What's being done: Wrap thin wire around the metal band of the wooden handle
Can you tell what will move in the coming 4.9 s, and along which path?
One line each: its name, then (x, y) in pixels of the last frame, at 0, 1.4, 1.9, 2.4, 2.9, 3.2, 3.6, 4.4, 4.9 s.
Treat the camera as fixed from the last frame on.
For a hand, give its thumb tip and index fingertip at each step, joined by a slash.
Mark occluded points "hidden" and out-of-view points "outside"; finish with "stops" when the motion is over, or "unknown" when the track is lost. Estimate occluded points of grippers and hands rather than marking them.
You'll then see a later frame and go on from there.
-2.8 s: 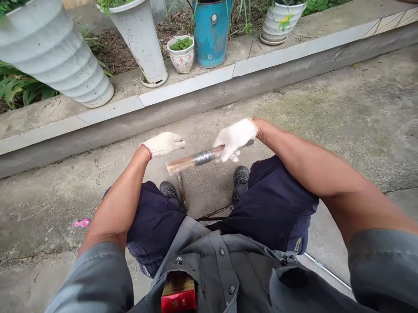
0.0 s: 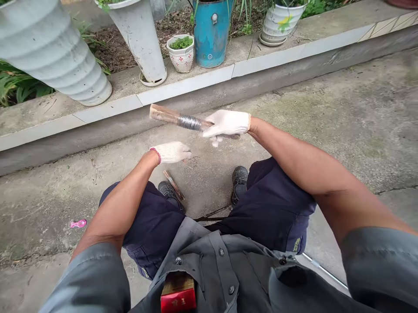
wooden handle with silver wire-wrapped band: (189, 123) (207, 172) (194, 127) (203, 176) (189, 156) (199, 188) (190, 124) (194, 142) (187, 135)
thin wooden stick wire spool: (174, 186) (175, 187) (166, 194) (165, 201) (169, 202) (172, 204) (172, 198) (172, 184) (171, 182)
left hand: (190, 155)/(184, 161) (192, 156)/(183, 162) (195, 166)/(184, 171) (192, 180)/(181, 184) (194, 172)/(185, 178) (188, 161)/(180, 170) (196, 150)/(185, 160) (188, 149)/(177, 156) (188, 141)/(176, 148)
right hand: (202, 141)/(208, 138) (223, 170)/(222, 167) (200, 147)/(210, 144) (219, 179)/(220, 176) (202, 177)/(208, 170) (219, 190)/(219, 182) (210, 130)/(209, 125) (208, 141)/(207, 140) (202, 146)/(201, 143)

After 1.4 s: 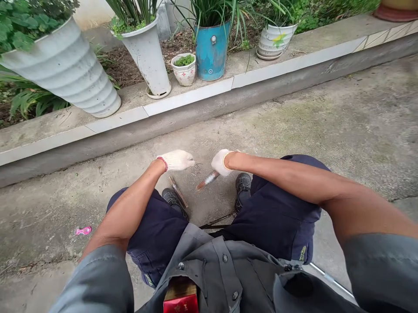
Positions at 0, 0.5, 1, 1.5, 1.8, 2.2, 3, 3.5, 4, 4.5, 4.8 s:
wooden handle with silver wire-wrapped band: (210, 178) (196, 135) (206, 182) (192, 162) (202, 193) (193, 132) (197, 149) (190, 143) (194, 132) (196, 164) (197, 159)
thin wooden stick wire spool: (179, 193) (170, 199) (169, 207) (173, 208) (176, 210) (176, 203) (176, 190) (175, 187) (176, 186) (175, 189) (173, 189)
thin wire: hidden hidden hidden hidden hidden hidden hidden hidden (198, 146) (192, 154) (193, 151)
left hand: (195, 163)/(186, 168) (198, 172)/(188, 177) (195, 186)/(185, 190) (197, 178)/(188, 184) (192, 167)/(183, 176) (199, 157)/(188, 166) (191, 156)/(180, 163) (191, 148)/(180, 155) (200, 153)/(186, 160) (194, 146)/(182, 155) (198, 156)/(186, 163)
right hand: (226, 176)/(224, 173) (202, 154)/(211, 151) (222, 185)/(223, 182) (204, 183)/(210, 176) (222, 196)/(222, 188) (212, 138)/(211, 133) (211, 148)/(209, 147) (204, 153)/(203, 150) (209, 137)/(209, 135) (214, 165)/(213, 160) unknown

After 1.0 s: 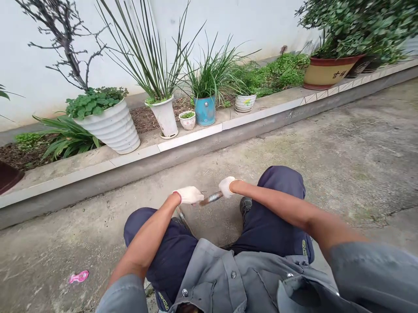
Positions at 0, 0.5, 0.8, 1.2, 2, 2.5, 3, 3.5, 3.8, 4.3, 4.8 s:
wooden handle with silver wire-wrapped band: (214, 197) (202, 175) (211, 204) (200, 159) (204, 172) (199, 164) (200, 159) (204, 181) (205, 176) (206, 169) (203, 156)
thin wooden stick wire spool: (184, 219) (187, 221) (189, 222) (190, 213) (189, 203) (189, 201) (190, 199) (188, 202) (186, 203) (189, 198) (191, 199)
thin wire: hidden hidden hidden hidden hidden hidden (205, 167) (200, 175) (201, 172) (201, 167) (202, 163)
left hand: (205, 199)/(196, 204) (206, 193)/(199, 200) (201, 184)/(194, 192) (206, 174)/(198, 183) (199, 176)/(191, 181) (199, 170)/(191, 176) (206, 172)/(196, 178) (202, 168)/(192, 176) (205, 176)/(196, 182) (202, 167)/(195, 174) (205, 169)/(197, 177)
right hand: (227, 199)/(227, 197) (212, 189)/(216, 186) (228, 204)/(227, 199) (214, 162)/(213, 159) (214, 170)/(213, 170) (210, 169)/(209, 169) (212, 162)/(212, 161) (218, 180)/(217, 178) unknown

